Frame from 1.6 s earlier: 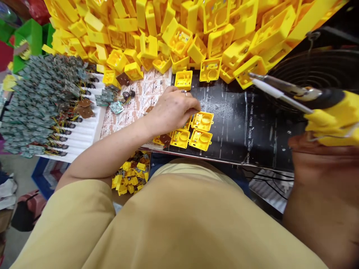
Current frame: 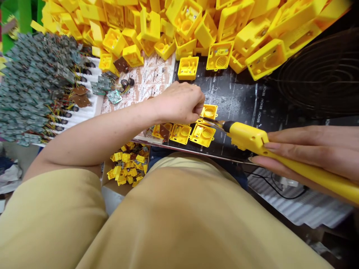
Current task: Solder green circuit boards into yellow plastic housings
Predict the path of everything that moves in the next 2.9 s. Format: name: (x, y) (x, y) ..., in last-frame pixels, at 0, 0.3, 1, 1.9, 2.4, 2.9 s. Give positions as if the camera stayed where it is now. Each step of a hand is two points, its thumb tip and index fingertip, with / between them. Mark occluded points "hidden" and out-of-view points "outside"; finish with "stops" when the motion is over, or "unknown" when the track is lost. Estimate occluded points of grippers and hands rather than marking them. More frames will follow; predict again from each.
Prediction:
yellow soldering gun: hidden hidden hidden (235, 111) (237, 104) (212, 101)
yellow plastic housing: (203, 134) (203, 134) (203, 134) (203, 134) (203, 134) (191, 122)
green circuit board with wired parts: hidden hidden (152, 124) (152, 124) (167, 127) hidden
left hand: (192, 112)/(193, 115) (192, 112)/(195, 114) (166, 93)/(170, 93) (140, 103)/(153, 98) (171, 111)/(183, 112) (177, 134)/(178, 136)

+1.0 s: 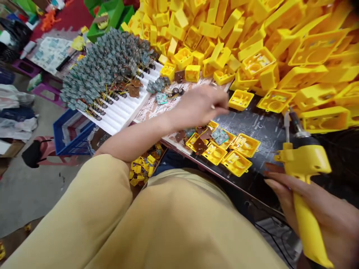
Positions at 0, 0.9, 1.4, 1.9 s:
yellow soldering gun: hidden (287, 154) (313, 151) (290, 139)
yellow plastic housing: (236, 163) (236, 163) (236, 163) (233, 146)
green circuit board with wired parts: (190, 134) (190, 134) (209, 141) hidden
left hand: (218, 111)/(220, 113) (192, 110)/(203, 111) (224, 130)/(237, 134) (222, 152)/(216, 154)

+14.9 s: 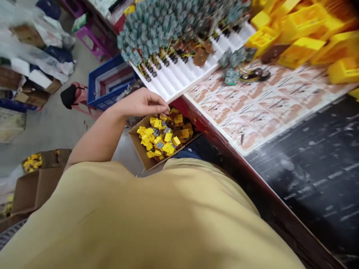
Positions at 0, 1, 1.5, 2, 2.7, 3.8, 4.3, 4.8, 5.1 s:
yellow plastic housing: hidden hidden hidden (326, 102) (274, 118) stops
yellow plastic housing: hidden hidden hidden (290, 133) (311, 157) (339, 151) stops
yellow plastic housing: hidden hidden hidden (335, 133) (335, 133) (352, 143) outside stops
yellow plastic housing: hidden hidden hidden (347, 169) outside outside stops
yellow plastic housing: hidden hidden hidden (291, 74) (291, 74) (291, 74) (291, 74) (316, 65) (302, 117)
left hand: (167, 110)/(169, 112) (269, 69)/(290, 50) (306, 98)/(344, 78) (301, 125)/(314, 94) (271, 145)/(295, 166) (320, 125)/(343, 149) (334, 123)/(330, 126) (290, 92)/(307, 84) (335, 103)/(306, 111)

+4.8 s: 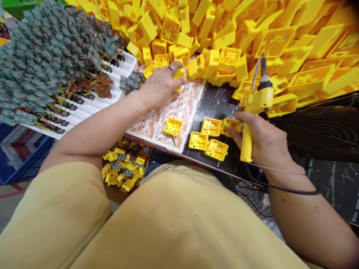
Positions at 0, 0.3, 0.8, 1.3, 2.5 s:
yellow soldering gun: (257, 102) (255, 105) (260, 108) (265, 112) (285, 119)
yellow plastic housing: (173, 126) (173, 126) (173, 126) (183, 136) (191, 141)
yellow plastic housing: (231, 127) (230, 129) (230, 131) (229, 133) (235, 135)
yellow plastic housing: (179, 78) (194, 111) (194, 117) stops
green circuit board with wired parts: (168, 98) (168, 98) (168, 98) (168, 98) (187, 69)
left hand: (180, 97)/(185, 88) (200, 97)/(196, 104) (185, 110)/(183, 103) (175, 143)/(188, 125) (185, 78)/(184, 69)

